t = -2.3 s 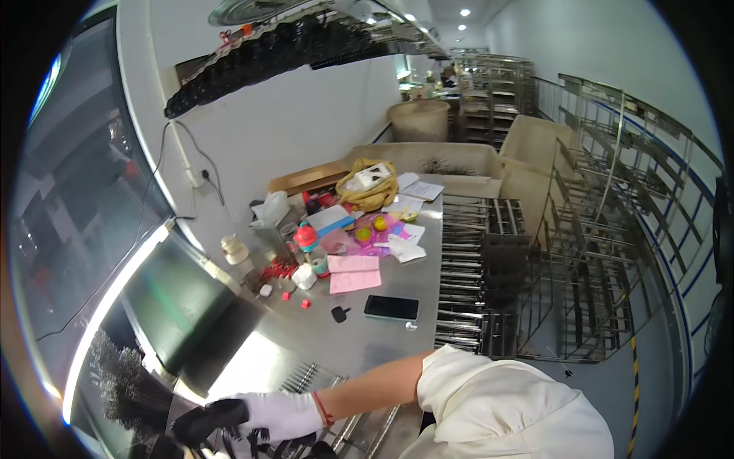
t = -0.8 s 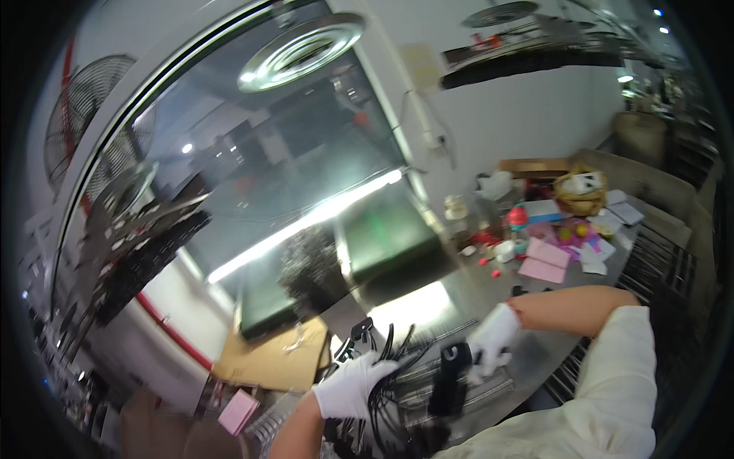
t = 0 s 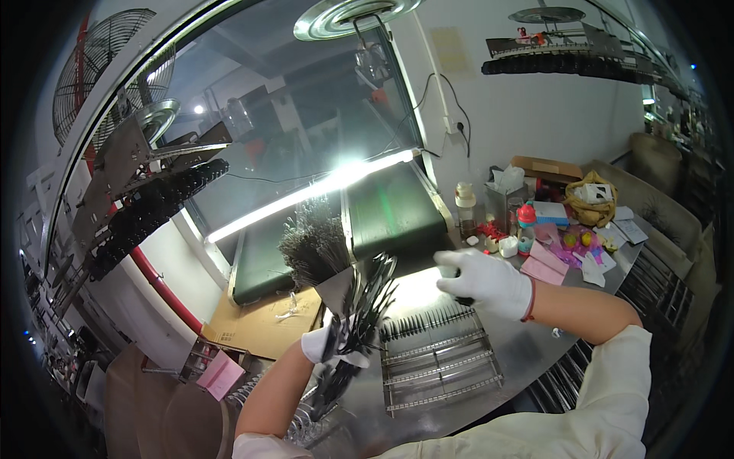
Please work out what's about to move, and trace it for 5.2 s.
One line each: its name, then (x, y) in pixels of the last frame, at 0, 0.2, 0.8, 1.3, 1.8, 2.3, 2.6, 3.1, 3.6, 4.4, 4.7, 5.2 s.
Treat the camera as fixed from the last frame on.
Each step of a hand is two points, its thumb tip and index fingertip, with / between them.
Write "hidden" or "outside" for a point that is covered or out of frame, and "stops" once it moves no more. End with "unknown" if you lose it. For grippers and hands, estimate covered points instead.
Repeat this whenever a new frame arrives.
black radial lens sprue: (346, 339) (375, 359) (394, 354) (358, 297) (356, 307) (356, 306) (366, 326) (358, 344) (373, 345) (421, 342) (412, 335) (426, 337)
single black lens: hidden hidden hidden (520, 284) (520, 304) (516, 300) (522, 296) stops
stack of black lenses: hidden hidden hidden hidden hidden hidden hidden (420, 333) (432, 352) (444, 374) (448, 382) (448, 394)
left hand: (370, 351)/(382, 325) (393, 363)/(414, 332) (407, 372)/(432, 342) (369, 273)/(356, 244) (353, 294)/(350, 270) (349, 316)/(346, 272) (362, 329)/(361, 285) (360, 339)/(364, 312) (384, 329)/(384, 310) (441, 348)/(401, 304) (436, 341)/(400, 298) (447, 342)/(419, 295)
right hand: (455, 300)/(448, 287) (413, 308)/(409, 286) (447, 316)/(427, 300) (523, 283)/(519, 278) (520, 308)/(511, 307) (520, 309)/(515, 300) (452, 302)/(450, 274) (408, 347)/(405, 339) (421, 361)/(418, 349) (422, 363)/(413, 359) (433, 378)/(422, 372) (441, 378)/(426, 379)

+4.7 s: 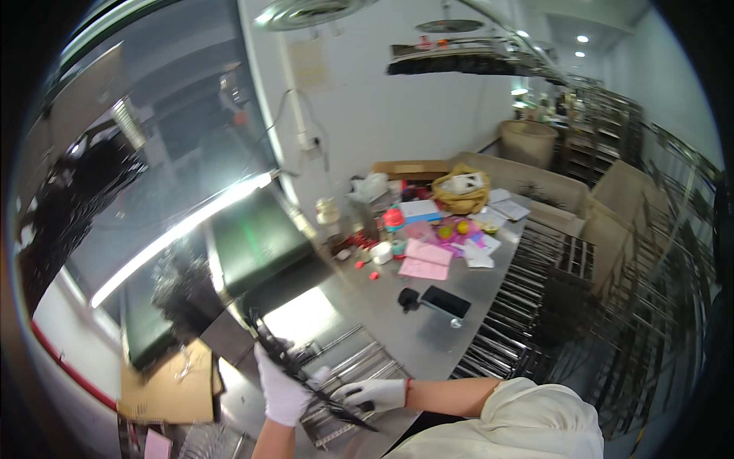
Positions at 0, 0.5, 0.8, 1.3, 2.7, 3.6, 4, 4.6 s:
black radial lens sprue: (300, 373) (315, 372) (338, 367) (338, 369) hidden hidden hidden hidden
stack of black lenses: (361, 404) (366, 416) (368, 424) (365, 429) (367, 418) (351, 431) (302, 387) (299, 395)
left hand: (327, 372)/(274, 338) (339, 370)/(291, 332) (349, 380)/(323, 332) (346, 391)/(338, 338) (342, 428)/(376, 434) (367, 440)/(374, 430) (325, 431)/(319, 419) (332, 430)/(323, 420)
right hand: (343, 405)/(330, 402) (352, 403)/(337, 408) (354, 425)/(335, 415) (363, 430)/(345, 424) (364, 426)/(362, 415) (364, 445)/(336, 419) (319, 394)/(301, 371) (314, 403)/(295, 392)

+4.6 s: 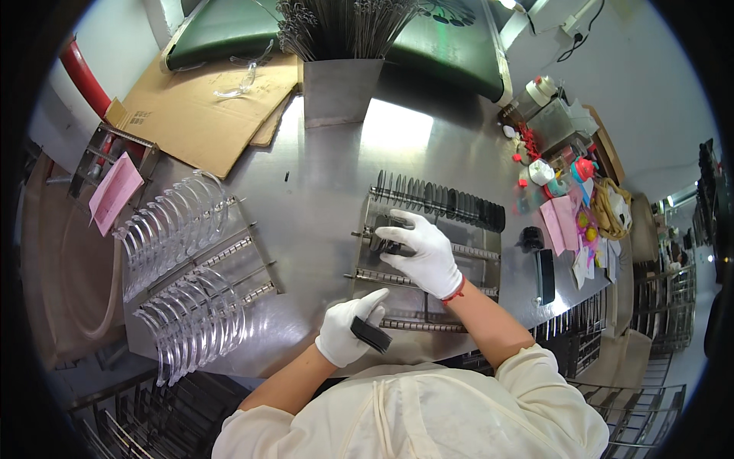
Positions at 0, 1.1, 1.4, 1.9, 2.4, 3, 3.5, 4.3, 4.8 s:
stack of black lenses: (392, 243) (429, 239) stops
stack of black lenses: (370, 335) (489, 329) (545, 275) (507, 252) (508, 250) (535, 257) (528, 259) (501, 257) (547, 278)
left hand: (382, 310)/(386, 291) (435, 330)/(439, 328) (444, 322)/(445, 322) (440, 326)/(444, 322) (423, 324)/(429, 319) (432, 328)/(438, 322) (432, 325)/(437, 319) (437, 321)/(443, 316) (330, 261)/(319, 235)
right hand: (387, 257)/(382, 230) (427, 348)/(427, 300) (491, 286)/(490, 249) (439, 259)/(442, 241) (426, 262)/(431, 248) (471, 274)/(473, 255) (484, 271)/(489, 242) (446, 261)/(464, 219) (424, 342)/(437, 320)

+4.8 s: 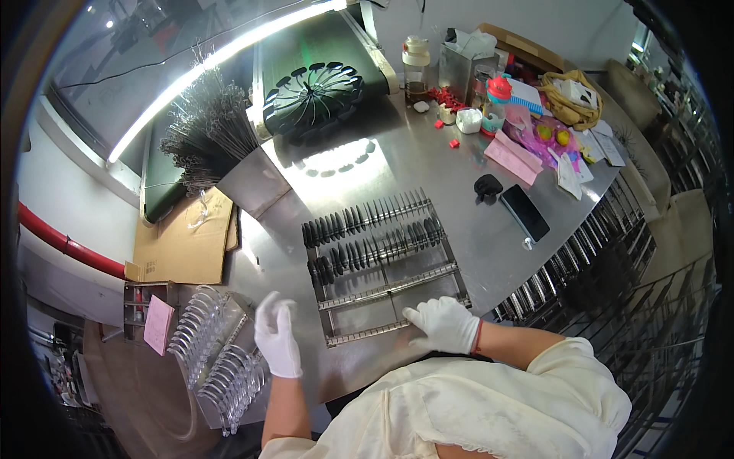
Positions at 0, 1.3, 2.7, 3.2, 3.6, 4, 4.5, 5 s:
stack of black lenses: (342, 259) (342, 259) (342, 259) (385, 273) (389, 279) (384, 263) (380, 262) (344, 255)
stack of black lenses: (411, 236) (411, 236) (411, 236) (452, 267) (457, 269) (457, 252) (459, 245) (419, 234)
metal rack for black lenses: (384, 269) (410, 274) (408, 274) (432, 285) (438, 291) (428, 284) (423, 282) (385, 268)
thin metal wire pin: hidden hidden (192, 267) (275, 285) (304, 280) (306, 283) (308, 288) hidden
left hand: (287, 308)/(276, 294) (345, 260)/(326, 217) (138, 281)/(139, 277) (254, 276)/(268, 279) (275, 267)/(286, 271) (328, 275)/(341, 288) (311, 279)/(321, 282) (302, 267)/(313, 273)
right hand: (410, 337)/(415, 314) (423, 325)/(429, 321) (431, 339)/(441, 327) (454, 351)/(466, 337) (468, 354)/(481, 339) (452, 347)/(465, 330) (448, 345)/(459, 331) (407, 333)/(422, 319)

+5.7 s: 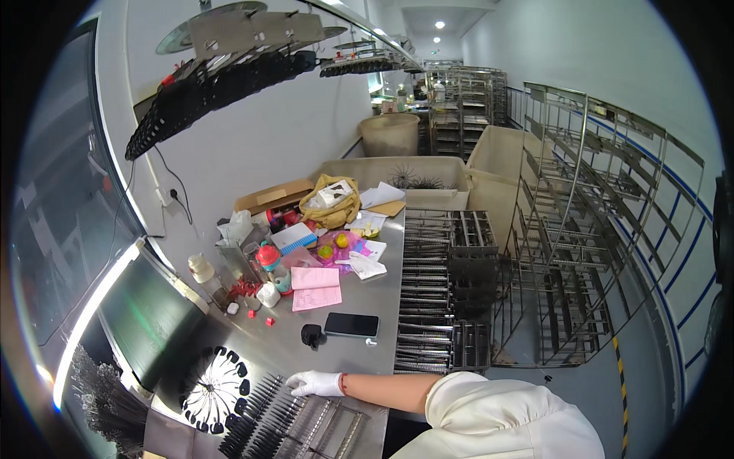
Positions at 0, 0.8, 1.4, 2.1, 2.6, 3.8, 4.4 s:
black radial lens sprue: (214, 388) (214, 388) (214, 388) (218, 394) (205, 377) (275, 417) (275, 417)
left hand: outside (289, 429)/(276, 436) (304, 425)/(279, 422) (295, 426)/(292, 424) (300, 425)/(272, 409) outside unknown
right hand: (291, 394)/(285, 384) (264, 425)/(255, 403) (254, 410)/(250, 395) (217, 381)/(220, 381) (214, 373)/(209, 367) outside outside

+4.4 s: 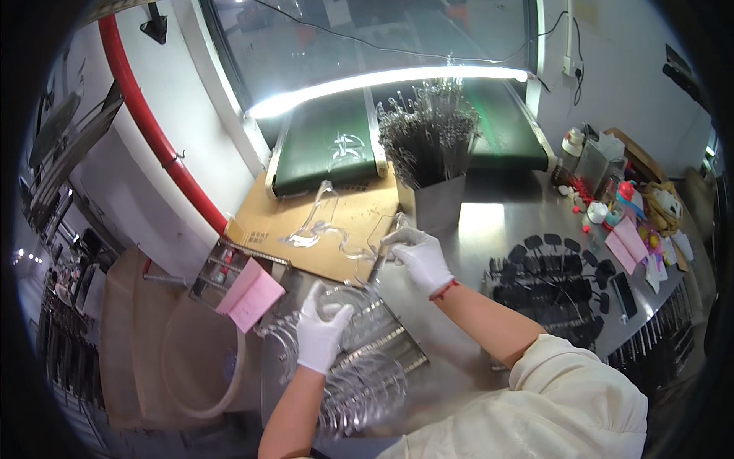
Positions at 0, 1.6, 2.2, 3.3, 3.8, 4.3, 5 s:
clear safety glasses lens: (384, 243) (393, 377) hidden hidden hidden hidden hidden
metal rack of clear lenses: (342, 356) (355, 348) (355, 348) (355, 348) hidden hidden (352, 356)
left hand: (348, 307)/(320, 283) (375, 392)/(383, 395) (352, 311)/(321, 281) (379, 167)/(358, 157) unknown
right hand: (391, 249)/(384, 242) (403, 362)/(408, 366) (382, 357)/(385, 354) (665, 321)/(656, 323) (583, 340)/(570, 345) (541, 345)/(530, 353) (417, 349)/(409, 344)

